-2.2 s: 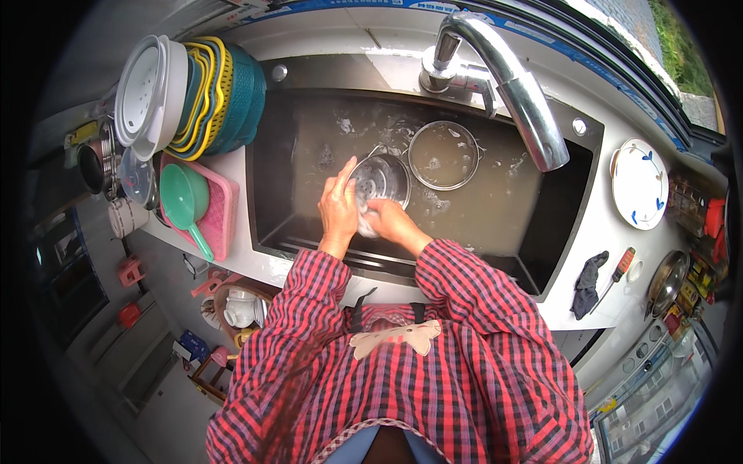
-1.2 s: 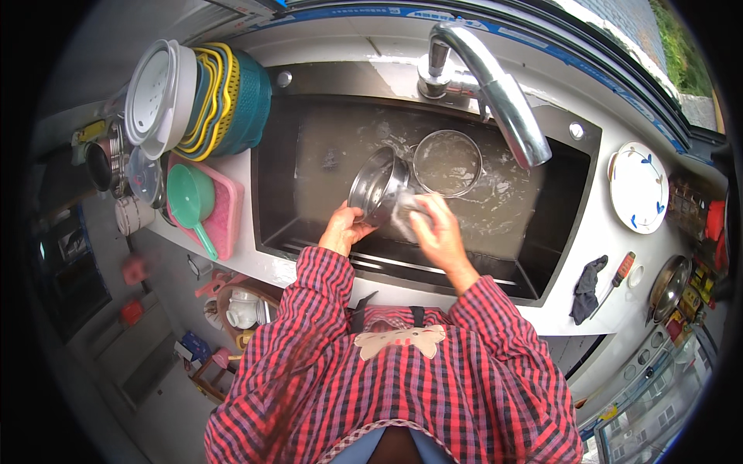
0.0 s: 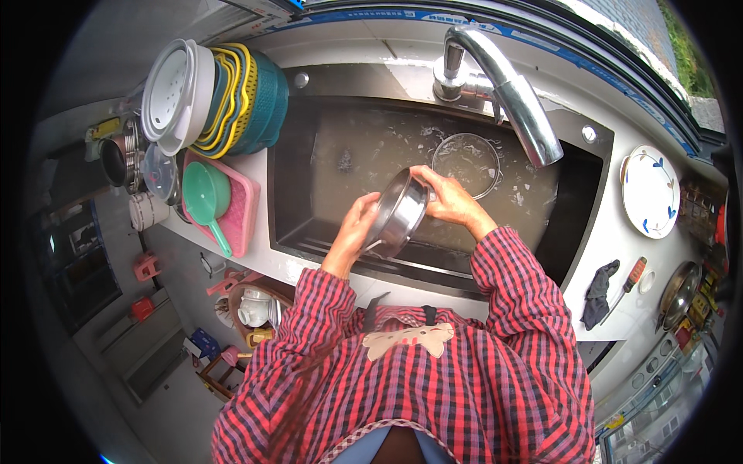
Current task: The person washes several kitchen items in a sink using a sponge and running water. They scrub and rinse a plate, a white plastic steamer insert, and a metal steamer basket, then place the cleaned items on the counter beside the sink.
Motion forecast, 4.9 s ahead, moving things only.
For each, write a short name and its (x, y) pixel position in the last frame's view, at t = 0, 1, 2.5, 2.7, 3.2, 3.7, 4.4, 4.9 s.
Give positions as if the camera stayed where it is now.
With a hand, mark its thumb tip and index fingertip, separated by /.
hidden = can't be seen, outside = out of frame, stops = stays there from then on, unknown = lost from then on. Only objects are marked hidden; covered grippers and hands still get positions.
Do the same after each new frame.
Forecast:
larger perforated metal steamer basket: (396, 213) (405, 206) (307, 195) (300, 197) (355, 189) (369, 198) (376, 193) (376, 185)
white dishcloth: (446, 199) (466, 216) hidden hidden (423, 216) stops
steel wool scrubber: (344, 161) (344, 161) (344, 161) (353, 163) (382, 167) (366, 171) (389, 153) (362, 156)
left hand: (380, 210)/(383, 199) (387, 209)/(385, 213) (288, 203)/(298, 213) (287, 213)/(296, 223) (363, 203)/(346, 197) (378, 211)/(357, 210) (376, 217)/(356, 212) (390, 201)/(366, 183)
right hand: (420, 206)/(411, 176) (468, 223)/(473, 213) (421, 223)/(415, 198) (359, 176)/(347, 162) (394, 172)/(393, 162) (368, 180)/(369, 170) (381, 153)/(384, 154) (366, 159)/(372, 147)

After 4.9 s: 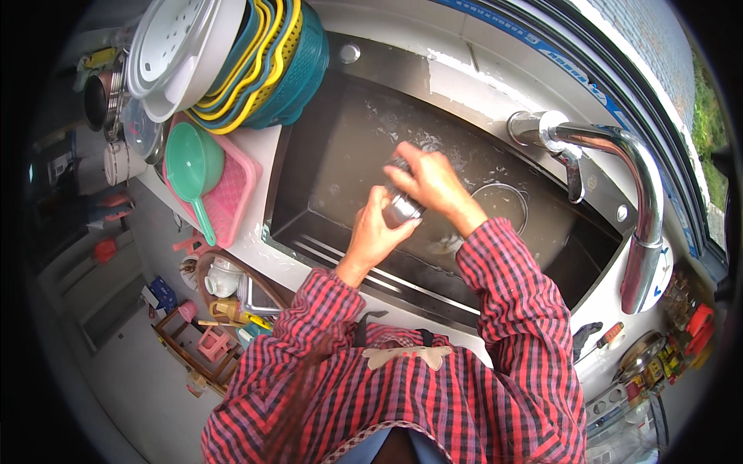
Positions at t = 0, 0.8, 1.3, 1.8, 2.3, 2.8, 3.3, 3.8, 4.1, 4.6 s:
larger perforated metal steamer basket: (402, 200) (402, 211) (405, 215) (396, 205) (400, 214) (404, 233) (378, 190) (375, 189) (372, 172) (360, 172)
steel wool scrubber: (399, 167) (425, 180) (435, 176) (419, 171) (437, 179) (426, 178) (413, 177) (453, 167) (358, 202) (425, 192)
left hand: (413, 221)/(391, 194) (409, 230)/(387, 222) (404, 236)/(384, 227) (381, 201)/(370, 216) (353, 202)/(355, 219) (394, 204)/(389, 208) (348, 176)/(355, 193) (325, 178)/(345, 183) (323, 178)/(346, 174) (321, 172)/(337, 186)
right hand: (398, 167)/(406, 153) (417, 174)/(424, 170) (430, 169)/(438, 163) (405, 171)/(408, 167) (432, 165)/(427, 175) (396, 179)/(405, 177) (406, 183)/(412, 169) (447, 168)/(453, 153) (366, 205)/(367, 189) (423, 195)/(427, 181)

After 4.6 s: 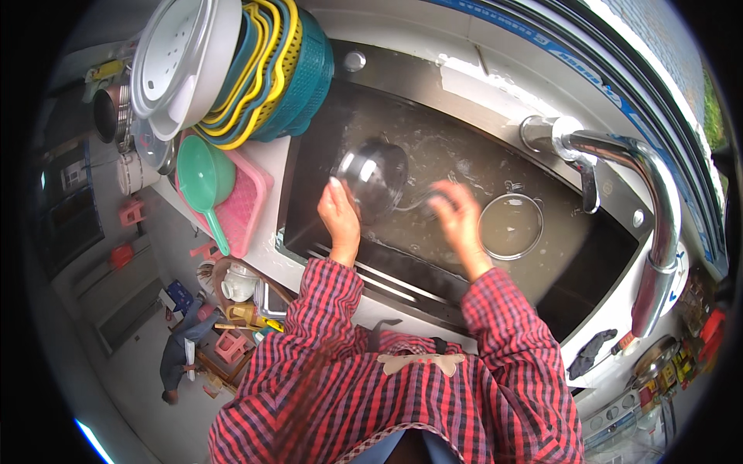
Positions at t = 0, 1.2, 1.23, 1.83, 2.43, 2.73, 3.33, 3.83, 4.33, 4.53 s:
larger perforated metal steamer basket: (371, 180) (380, 200) (378, 200) (373, 204) (355, 177) (371, 174) (359, 180) (365, 179) stops
steel wool scrubber: (437, 200) (478, 152) (481, 154) (477, 160) (486, 161) (362, 191) (414, 181) (467, 174) (455, 164) (474, 170)
left hand: (332, 181)/(348, 194) (341, 193)/(348, 215) (333, 192)/(342, 215) (309, 188)/(332, 191) (304, 187)/(322, 174) (318, 188)/(338, 177) (310, 191)/(329, 180) (313, 196)/(332, 180) (333, 194)/(337, 185) (325, 202)/(334, 189)
right hand: (435, 202)/(439, 188) (462, 158)/(462, 145) (478, 154)/(478, 141) (474, 161)/(481, 149) (482, 167)/(486, 154) (371, 203)/(371, 186) (414, 185)/(415, 170) (464, 176)/(463, 165) (450, 168)/(452, 160) (471, 171)/(474, 159)

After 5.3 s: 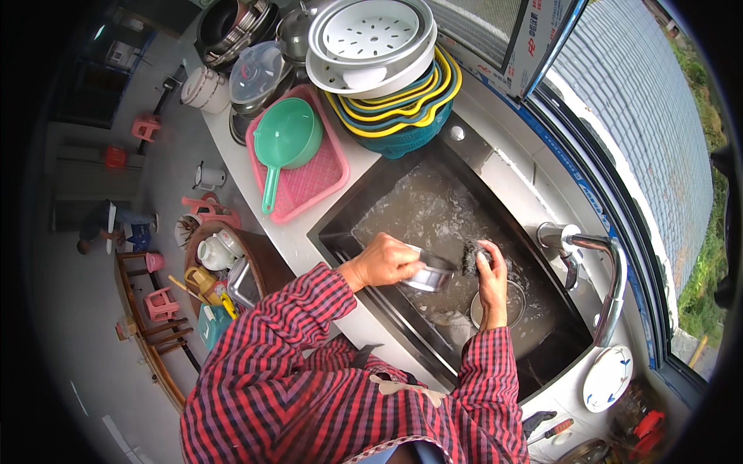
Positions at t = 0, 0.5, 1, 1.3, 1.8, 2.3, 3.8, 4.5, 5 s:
larger perforated metal steamer basket: (426, 271) (432, 285) (432, 262) (435, 260) (436, 259) (416, 244) (472, 262) (422, 229) (446, 182)
steel wool scrubber: (475, 258) (445, 282) (449, 261) (431, 258) (423, 249) (412, 268) (517, 324) (534, 341) (529, 341)
left hand: (422, 268)/(403, 265) (422, 318)/(402, 299) (407, 259)/(410, 240) (413, 260)/(410, 235) (407, 248)/(408, 235) (389, 228)/(391, 222) (451, 252)/(464, 241) (404, 222)/(401, 204) (396, 151)/(390, 131)
right hand: (475, 256)/(474, 248) (443, 275)/(444, 269) (445, 261)/(453, 254) (443, 268)/(446, 253) (424, 258)/(427, 247) (415, 264)/(423, 254) (518, 320)/(528, 312) (534, 343)/(544, 336) (528, 344)/(537, 338)

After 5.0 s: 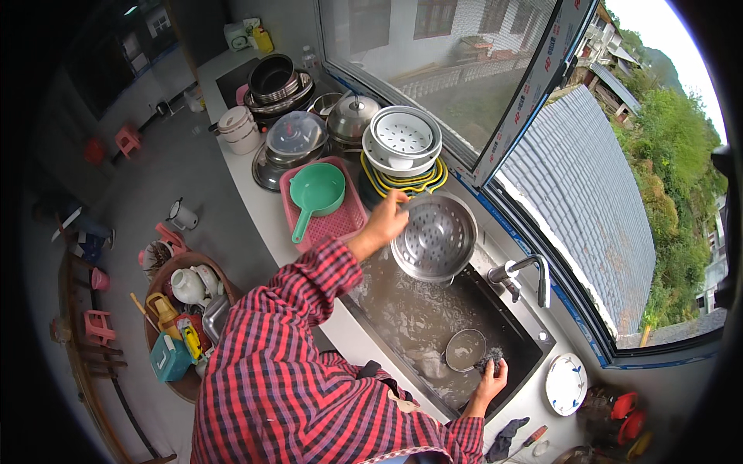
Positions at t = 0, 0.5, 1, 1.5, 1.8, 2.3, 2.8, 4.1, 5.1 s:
larger perforated metal steamer basket: (434, 237) (405, 121) (410, 127) stops
smaller perforated metal steamer basket: (466, 350) (466, 350) (466, 350) (466, 350) (469, 358) (439, 330) (426, 304) (431, 319) (445, 311)
steel wool scrubber: (491, 360) (482, 364) (486, 380) (467, 362) (467, 364) (447, 343) hidden (405, 317) hidden
left hand: (406, 214)/(402, 201) (386, 112)/(371, 130) (399, 211)/(394, 221) (448, 349)/(446, 336) (449, 352)/(455, 337) (414, 319)/(419, 308) (402, 303)/(409, 296) (411, 299)/(413, 296) (423, 301)/(429, 294)
right hand: (491, 361)/(497, 357) (482, 363)/(489, 359) (486, 376)/(490, 375) (464, 365)/(472, 361) (465, 363)/(472, 361) (446, 342)/(452, 338) (459, 354)/(467, 352) (405, 318)/(405, 311) (399, 326)/(400, 318)

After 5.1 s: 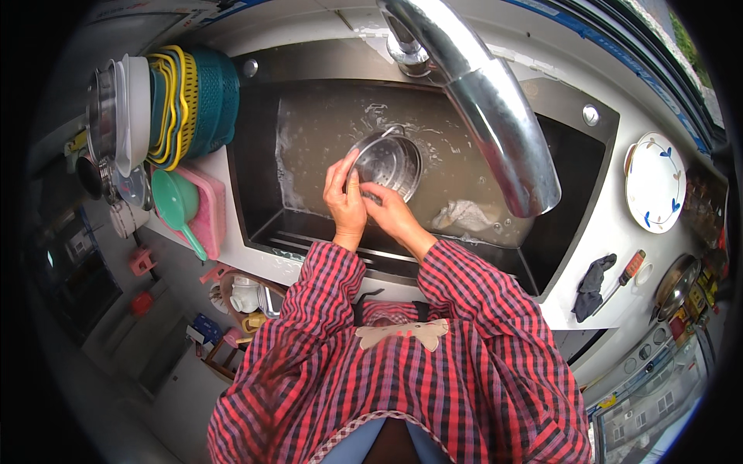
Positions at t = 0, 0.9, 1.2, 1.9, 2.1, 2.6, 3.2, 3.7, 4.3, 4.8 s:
smaller perforated metal steamer basket: (384, 169) (398, 179) (377, 169) (393, 182) (382, 185) (370, 170) (378, 167) (354, 154) (334, 147) (334, 136)
steel wool scrubber: hidden (426, 139) (450, 131) (421, 126) (393, 155) (422, 164) (391, 132) (394, 161) (428, 157) (416, 159)
left hand: (355, 169)/(354, 152) (396, 231)/(403, 205) (377, 188)/(380, 174) (386, 208)/(393, 196) (381, 208)/(388, 199) (338, 167)/(355, 161) (350, 161)/(365, 158) (316, 149)/(333, 142) (295, 155)/(313, 139) (288, 156)/(302, 134)
right hand: (364, 209)/(359, 198) (424, 150)/(432, 129) (445, 144)/(461, 128) (403, 127)/(414, 131) (396, 142)/(407, 143) (416, 168)/(422, 153) (382, 127)/(386, 115) (391, 167)/(395, 156) (422, 152)/(422, 146) (408, 155)/(413, 149)

